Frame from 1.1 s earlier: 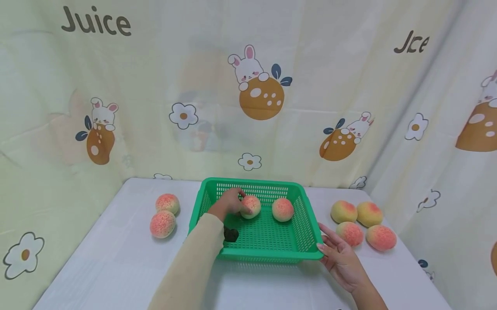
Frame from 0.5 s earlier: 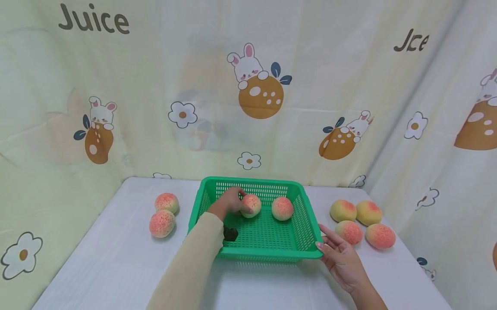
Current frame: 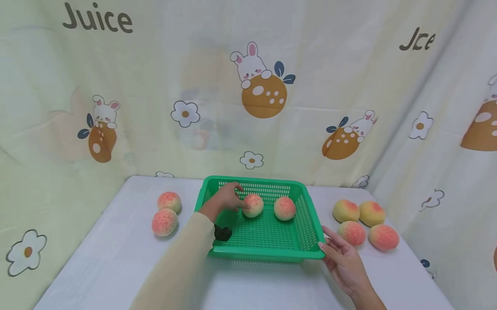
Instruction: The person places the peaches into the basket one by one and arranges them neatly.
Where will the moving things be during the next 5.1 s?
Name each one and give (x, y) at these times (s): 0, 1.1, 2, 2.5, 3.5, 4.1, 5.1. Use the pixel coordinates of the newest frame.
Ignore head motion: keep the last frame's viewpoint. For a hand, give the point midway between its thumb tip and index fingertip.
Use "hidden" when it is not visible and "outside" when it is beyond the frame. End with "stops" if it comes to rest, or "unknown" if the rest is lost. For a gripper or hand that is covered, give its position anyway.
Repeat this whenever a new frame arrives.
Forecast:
left hand: (255, 197) (212, 193) (169, 209) (164, 210) (170, 214) (175, 216) (175, 218)

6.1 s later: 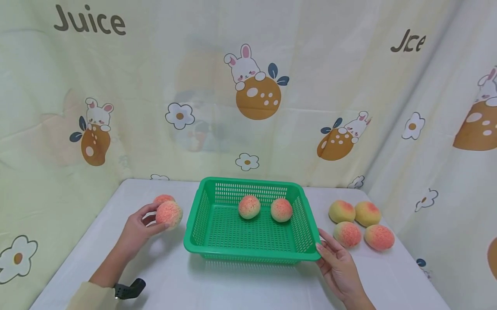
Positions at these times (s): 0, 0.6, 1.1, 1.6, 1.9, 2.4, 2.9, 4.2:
pink and yellow peach: (169, 215) (176, 201) (183, 193) (191, 188) (195, 186) (199, 182) (204, 184) (211, 185)
left hand: (177, 210) (184, 196) (192, 188) (199, 183) (204, 182) (210, 177) (215, 179) (222, 181)

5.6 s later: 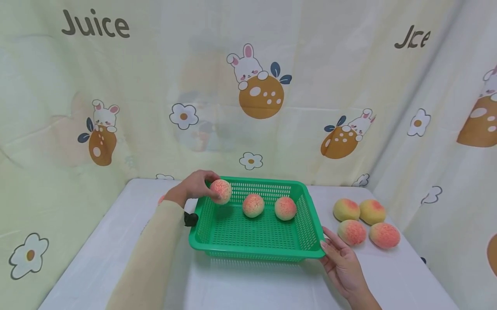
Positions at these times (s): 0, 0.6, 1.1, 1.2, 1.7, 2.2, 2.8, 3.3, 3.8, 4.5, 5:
pink and yellow peach: (220, 191) (218, 192) (218, 192) (218, 193) (219, 195) (221, 198) (223, 203) stops
left hand: (230, 187) (229, 189) (229, 189) (229, 189) (229, 191) (230, 194) (230, 198) (229, 194) (226, 189) (217, 188) (208, 193)

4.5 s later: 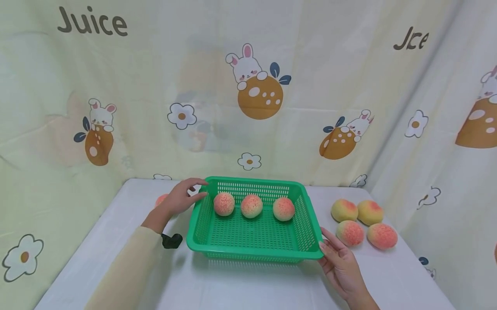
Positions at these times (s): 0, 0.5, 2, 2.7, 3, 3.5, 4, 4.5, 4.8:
left hand: (216, 188) (206, 193) (176, 198) (179, 198) stops

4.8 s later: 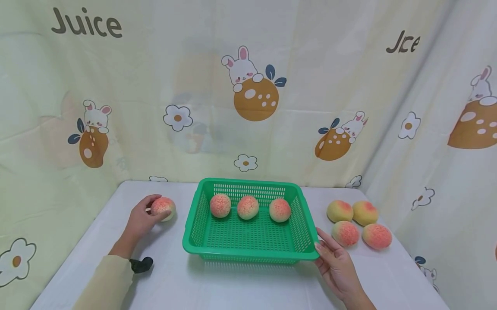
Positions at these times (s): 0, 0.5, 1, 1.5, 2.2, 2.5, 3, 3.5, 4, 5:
pink and yellow peach: (162, 209) (165, 211) (165, 209) (167, 207) (176, 204) (178, 203) (186, 201) (194, 198) (200, 195) (217, 194)
left hand: (176, 202) (178, 203) (179, 202) (181, 201) (189, 198) (193, 197) (199, 194) (207, 192) (213, 190) (229, 189)

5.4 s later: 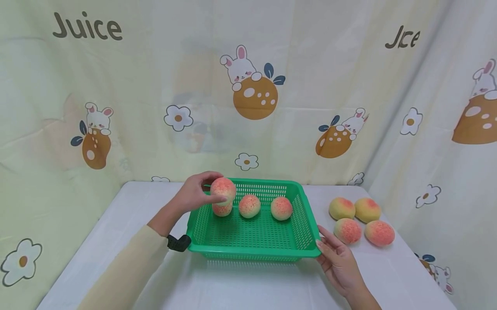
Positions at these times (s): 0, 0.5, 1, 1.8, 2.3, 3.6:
pink and yellow peach: (223, 191) (233, 192) (241, 193) (254, 204) (259, 206) (271, 217)
left hand: (235, 186) (245, 187) (252, 188) (264, 198) (270, 202) (279, 212)

